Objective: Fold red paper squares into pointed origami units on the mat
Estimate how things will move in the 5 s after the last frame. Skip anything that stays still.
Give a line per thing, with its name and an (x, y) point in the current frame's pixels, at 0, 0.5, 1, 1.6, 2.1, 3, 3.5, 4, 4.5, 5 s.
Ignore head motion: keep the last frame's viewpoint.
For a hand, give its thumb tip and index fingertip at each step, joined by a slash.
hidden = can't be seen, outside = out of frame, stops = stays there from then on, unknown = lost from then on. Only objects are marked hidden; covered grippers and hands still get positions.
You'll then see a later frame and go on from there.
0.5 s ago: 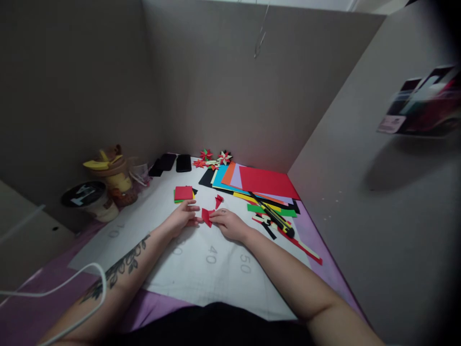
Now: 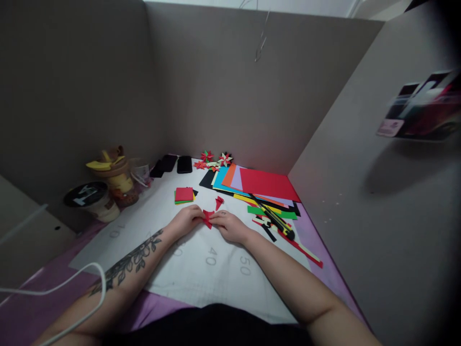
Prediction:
left hand: (205, 219)/(207, 220) (205, 223)/(206, 225) (205, 219)/(204, 221) (208, 219)/(204, 220) (208, 218)/(205, 219) (208, 216)/(205, 218) (207, 216)/(205, 218) (206, 215)/(205, 215) (198, 208)/(201, 205) (203, 217)/(204, 218)

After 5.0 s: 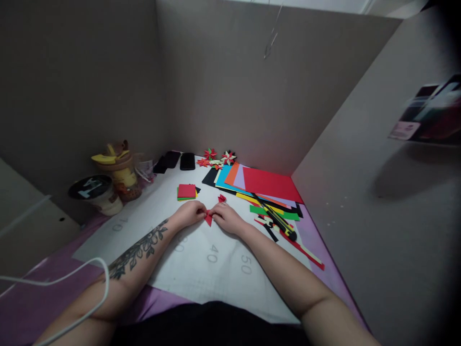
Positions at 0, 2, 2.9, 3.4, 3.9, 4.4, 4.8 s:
right hand: (213, 216)/(208, 217) (211, 212)/(210, 213) (219, 222)/(211, 221) (218, 227)/(208, 224) (217, 228)/(207, 226) (218, 231)/(208, 230) (218, 230)/(208, 230)

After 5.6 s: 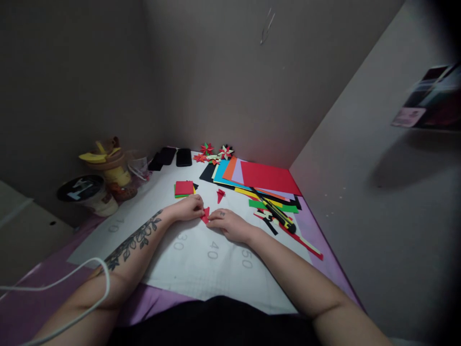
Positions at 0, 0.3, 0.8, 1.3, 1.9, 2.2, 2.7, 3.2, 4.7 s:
red folded paper square: (206, 215) (206, 216) (206, 215) (206, 215) (206, 216) (205, 215) (205, 215) (205, 215) (208, 206)
right hand: (219, 227)/(207, 228) (218, 226)/(208, 227) (219, 227)/(207, 227) (215, 229)/(206, 228) (214, 229)/(206, 230) (213, 230)/(206, 229) (214, 229)/(206, 229) (215, 229)/(205, 230) (219, 211)/(218, 208)

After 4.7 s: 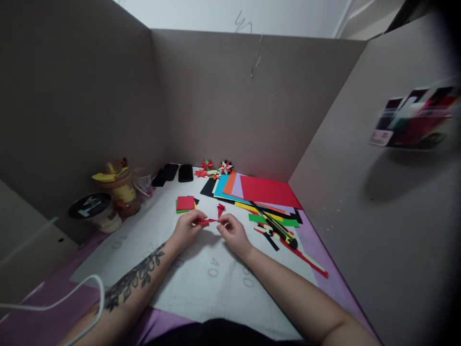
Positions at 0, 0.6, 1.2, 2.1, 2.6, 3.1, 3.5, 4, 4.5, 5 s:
red folded paper square: (208, 221) (210, 230) (209, 222) (207, 226) (207, 223) (207, 225) (212, 221) (221, 221) (220, 219) (220, 217)
left hand: (206, 222)/(204, 223) (206, 229)/(208, 232) (210, 224)/(205, 220) (215, 228)/(211, 221) (212, 222)/(205, 216) (212, 226)/(209, 218) (211, 223)/(208, 212) (213, 224)/(216, 226) (213, 225)/(214, 226) (216, 224)/(211, 221)
right hand: (219, 226)/(218, 223) (218, 235)/(214, 229) (219, 229)/(216, 230) (219, 228)/(218, 226) (220, 224)/(224, 221) (219, 227)/(219, 223) (219, 225)/(219, 220) (219, 226)/(220, 224) (218, 226)/(220, 223) (216, 225)/(221, 217)

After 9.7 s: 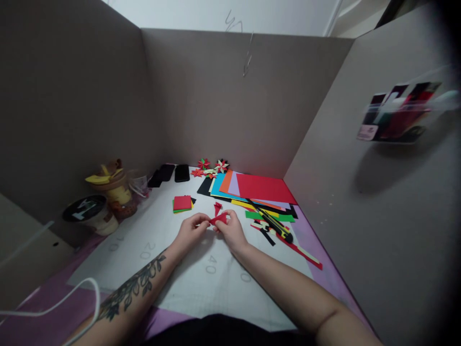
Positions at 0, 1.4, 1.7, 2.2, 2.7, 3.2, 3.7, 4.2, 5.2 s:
red folded paper square: (219, 218) (218, 217) (217, 217) (223, 218) (218, 222) (218, 213) (213, 222) (217, 230) (213, 215)
left hand: (208, 222)/(210, 222) (212, 225)/(213, 223) (210, 223)/(207, 222) (209, 225)/(208, 223) (210, 225)/(209, 229) (213, 222)/(211, 228) (210, 221)/(203, 214) (212, 230)/(218, 229) (210, 223)/(209, 222)
right hand: (216, 222)/(222, 215) (215, 224)/(220, 213) (215, 224)/(221, 213) (218, 218)/(224, 211) (226, 209)/(234, 204) (212, 219)/(213, 222) (219, 220)/(215, 219) (221, 220)/(220, 218) (218, 220)/(216, 219)

